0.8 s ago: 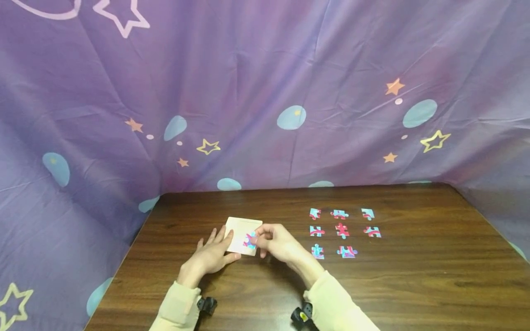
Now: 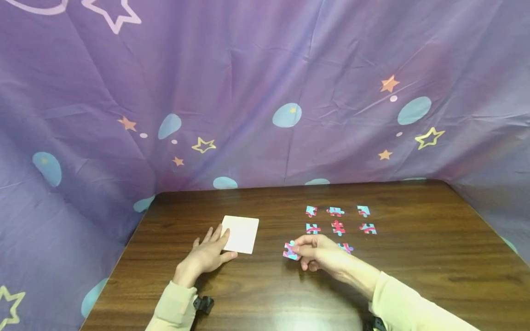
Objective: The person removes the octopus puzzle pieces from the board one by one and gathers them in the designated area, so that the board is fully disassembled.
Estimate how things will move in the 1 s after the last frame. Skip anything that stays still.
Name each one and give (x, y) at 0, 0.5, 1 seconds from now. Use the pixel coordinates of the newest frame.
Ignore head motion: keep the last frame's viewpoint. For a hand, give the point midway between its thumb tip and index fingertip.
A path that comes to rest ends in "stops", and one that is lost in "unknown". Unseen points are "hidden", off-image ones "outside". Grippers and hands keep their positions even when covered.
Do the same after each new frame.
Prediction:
pink and blue puzzle piece: (291, 251) (337, 242) (375, 246)
right hand: (299, 248) (343, 240) (380, 243)

